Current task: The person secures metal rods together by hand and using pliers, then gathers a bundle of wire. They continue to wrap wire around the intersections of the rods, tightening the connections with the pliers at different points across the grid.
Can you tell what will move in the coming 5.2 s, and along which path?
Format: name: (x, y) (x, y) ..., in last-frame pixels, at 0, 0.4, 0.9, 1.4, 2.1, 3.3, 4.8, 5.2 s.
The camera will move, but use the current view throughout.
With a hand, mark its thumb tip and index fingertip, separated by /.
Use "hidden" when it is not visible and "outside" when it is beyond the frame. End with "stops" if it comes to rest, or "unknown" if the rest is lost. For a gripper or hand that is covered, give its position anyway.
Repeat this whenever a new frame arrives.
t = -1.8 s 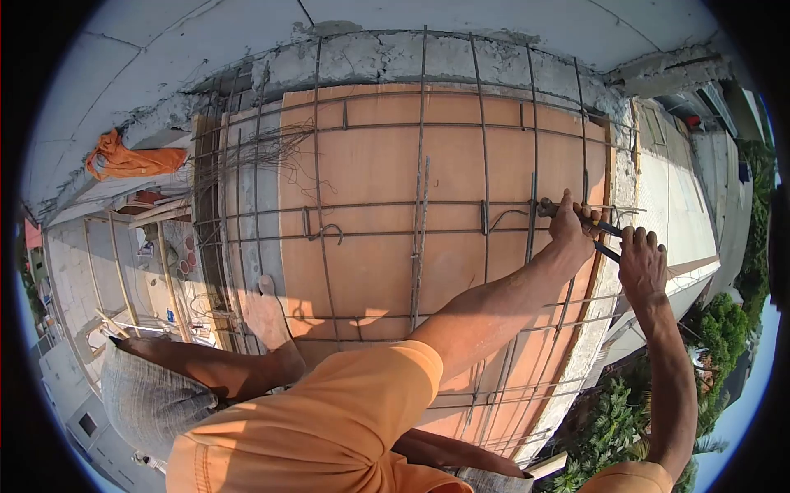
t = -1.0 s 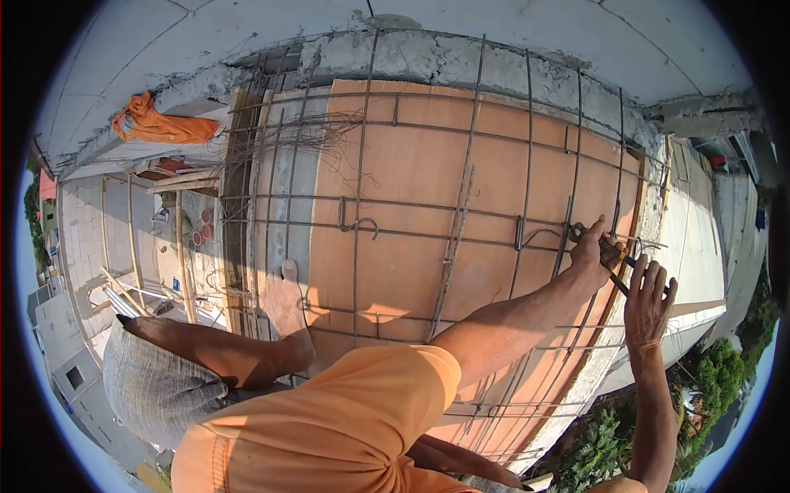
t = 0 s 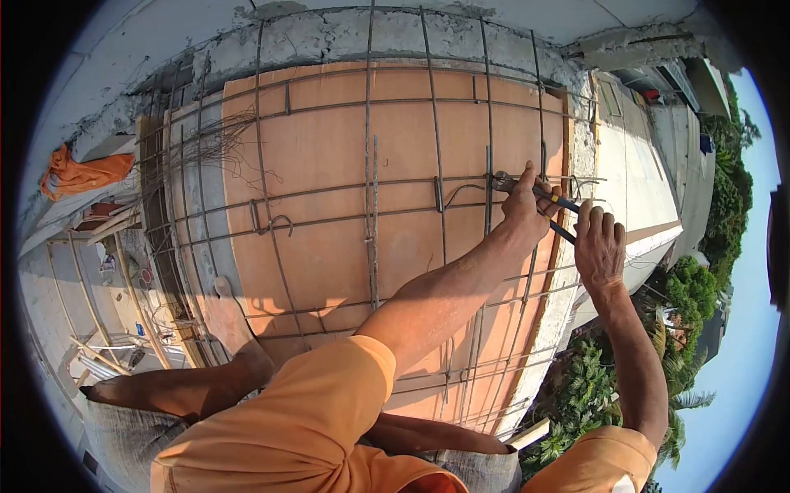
blue-handled pliers: (541, 200) (541, 205) (539, 209) (532, 213) (529, 224) (440, 309) (476, 342) (554, 405)
piece of thin tie wire: hidden hidden hidden hidden hidden hidden (504, 259) (459, 150)
left hand: (526, 156)/(536, 176) (525, 162)/(535, 179) (520, 163)/(538, 183) (523, 169)/(532, 190) (521, 161)/(545, 176) (467, 279)/(478, 276) (501, 264)/(497, 268) (460, 138)/(464, 140)
right hand: (581, 225)/(591, 198) (568, 236)/(571, 249) (575, 237)/(583, 245) (561, 251)/(573, 254) (538, 285)/(535, 272) (444, 353)/(427, 330) (468, 371)/(488, 372) (539, 436)/(540, 428)

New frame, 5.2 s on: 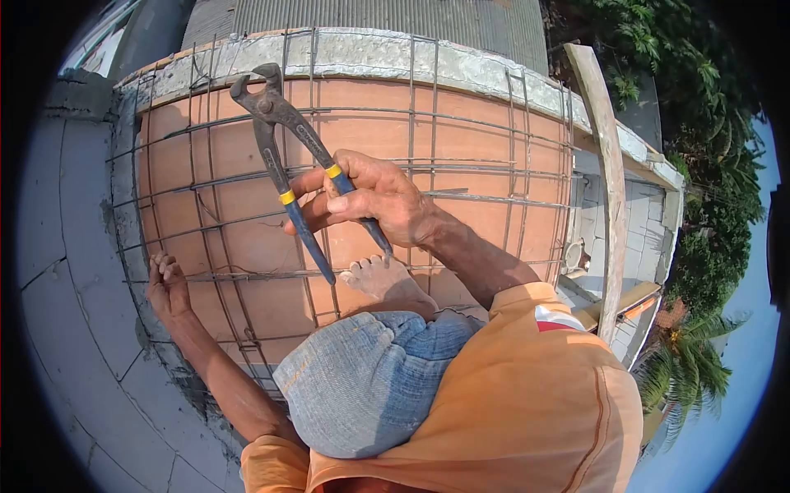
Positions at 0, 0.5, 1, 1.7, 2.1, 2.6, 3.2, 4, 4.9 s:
blue-handled pliers: (300, 166) (477, 258) (470, 264) stops
piece of thin tie wire: (160, 253) (185, 205) (336, 200) (540, 166) (521, 159) (542, 159) (445, 153) (443, 150) (429, 194)
left hand: (153, 257)/(153, 254) (177, 214)/(181, 207) (324, 190)/(331, 193) (396, 169)/(404, 150) (391, 170)/(402, 159) (396, 166)/(402, 160) (397, 166)/(402, 159) (410, 158)/(413, 147) (399, 164)/(402, 150)
right hand: (337, 200)/(326, 195) (488, 271)/(488, 259) (466, 194)/(468, 189) (526, 169)/(524, 170) (510, 169)/(516, 158) (548, 174)/(548, 164) (468, 143)/(457, 139) (461, 140)/(458, 141) (448, 195)/(442, 199)

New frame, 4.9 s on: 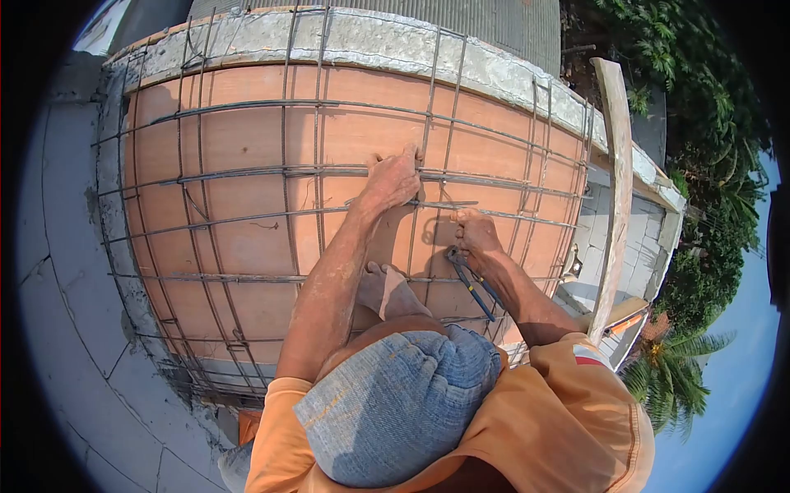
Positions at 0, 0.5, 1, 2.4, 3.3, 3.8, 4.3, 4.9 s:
piece of thin tie wire: (438, 207) (439, 196) (444, 199) (429, 197) (424, 210) (433, 209) (440, 145) (470, 142)
left hand: (409, 172)/(414, 156) (409, 171)/(412, 153) (409, 170)/(414, 152) (418, 215)/(429, 190) (422, 201)/(431, 195) (426, 210)/(434, 205) (440, 171)/(440, 172) (441, 171)/(442, 155)
right hand: (459, 210)/(452, 214) (453, 211)/(448, 208) (457, 215)/(451, 217) (438, 176)/(422, 175) (462, 155)/(458, 147) (457, 158)/(459, 152) (457, 164)/(450, 157) (450, 167)/(456, 174)

